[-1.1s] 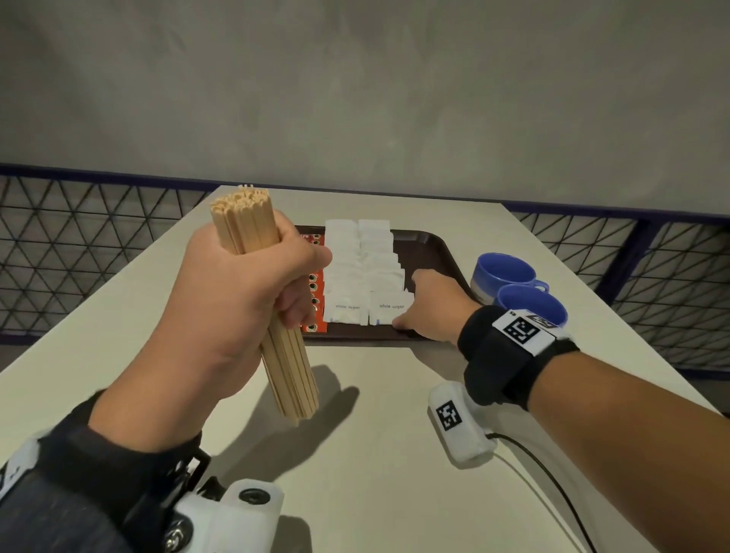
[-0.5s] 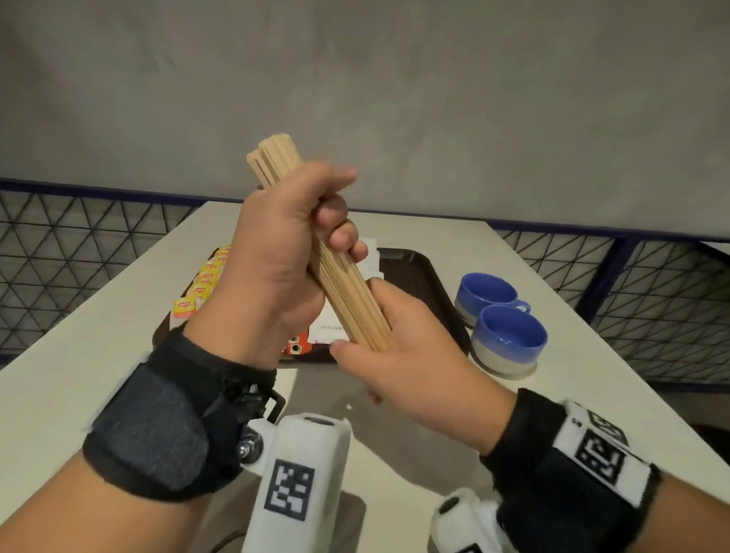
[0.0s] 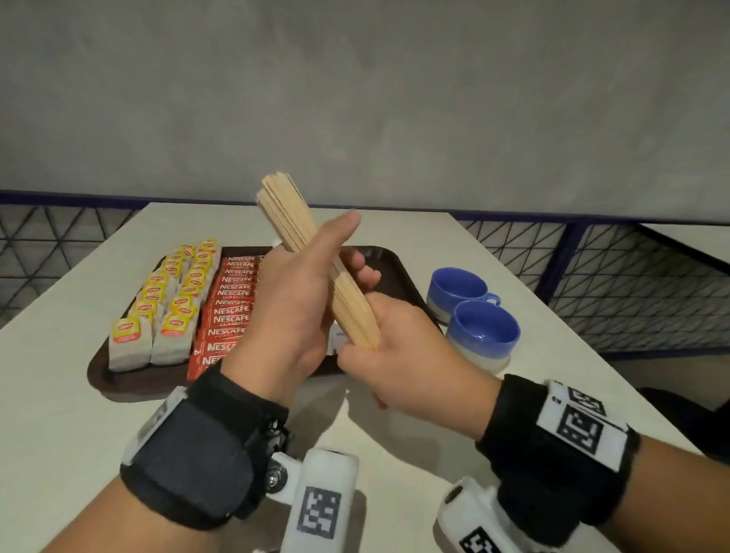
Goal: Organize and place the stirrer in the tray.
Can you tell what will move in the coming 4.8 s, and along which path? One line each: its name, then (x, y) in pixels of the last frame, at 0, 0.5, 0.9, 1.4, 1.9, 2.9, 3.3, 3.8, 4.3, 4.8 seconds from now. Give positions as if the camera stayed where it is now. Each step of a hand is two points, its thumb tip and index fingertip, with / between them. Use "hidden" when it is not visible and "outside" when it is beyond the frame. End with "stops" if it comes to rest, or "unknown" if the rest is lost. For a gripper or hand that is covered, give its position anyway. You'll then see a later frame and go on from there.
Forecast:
bundle of wooden stirrers: (328, 274) (402, 276) (384, 280) (374, 278) (375, 283) (394, 278) (385, 281) (379, 285) (379, 285) (359, 239)
brown tray with sachets: (268, 314) (268, 314) (268, 314) (268, 314) (268, 314) (268, 314) (268, 314) (289, 306) (293, 295) (291, 253)
left hand: (361, 213)/(353, 230) (232, 197)/(248, 203) (230, 217)/(235, 210) (228, 229)/(227, 208) (328, 236)/(339, 236) (372, 291)/(359, 283) (270, 314)/(272, 314) (167, 382)/(169, 384) (163, 357)/(163, 351) (191, 290)/(195, 280)
right hand: (338, 347)/(342, 333) (401, 296)/(405, 290) (375, 308)/(377, 300) (366, 283)/(384, 287) (392, 282)/(397, 281) (402, 316)/(401, 323) (400, 320)/(389, 332) (403, 362)/(397, 367) (397, 340)/(395, 346) (373, 281)/(372, 285)

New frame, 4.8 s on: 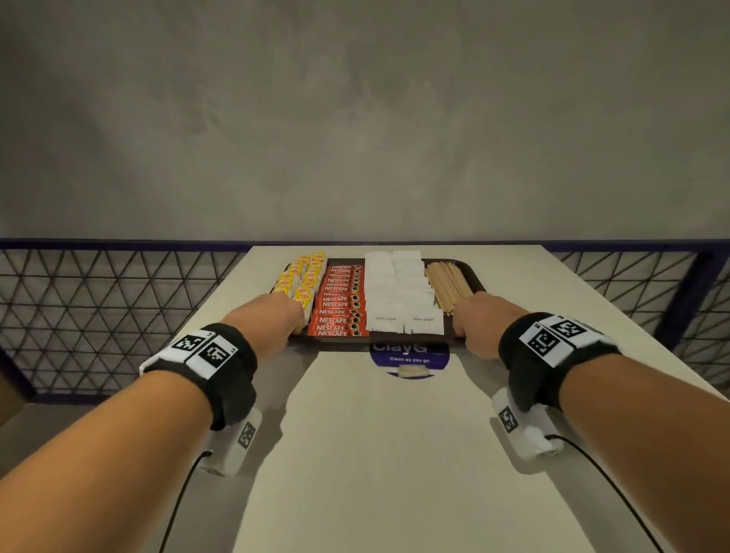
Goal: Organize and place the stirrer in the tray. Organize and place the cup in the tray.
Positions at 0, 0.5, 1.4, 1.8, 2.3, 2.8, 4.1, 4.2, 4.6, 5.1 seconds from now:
bundle of wooden stirrers: (448, 286) (443, 263) (454, 270) stops
brown tray with sachets: (376, 296) (381, 277) stops
blue and white cup: (575, 346) (575, 346) (575, 346) (575, 346) (583, 344) (557, 309) (494, 240) (492, 238) stops
blue and white cup: (619, 393) (619, 393) (619, 393) (619, 393) (626, 413) (609, 357) (502, 263) (500, 261) stops
left hand: (292, 337)/(294, 326) (310, 304)/(309, 298) (321, 304)/(326, 287) (503, 350)/(520, 334) (561, 367)/(563, 367) (557, 342)/(562, 328) (488, 276)/(492, 250) (488, 274)/(489, 250) (492, 272)/(493, 255) (490, 272)/(483, 263)
right hand: (464, 331)/(462, 334) (454, 302)/(455, 301) (453, 311)/(451, 306) (616, 367)/(624, 372) (663, 415)/(661, 435) (635, 362)/(620, 376) (511, 263)/(502, 272) (510, 259)/(500, 268) (528, 236)/(514, 236) (505, 261)/(504, 265)

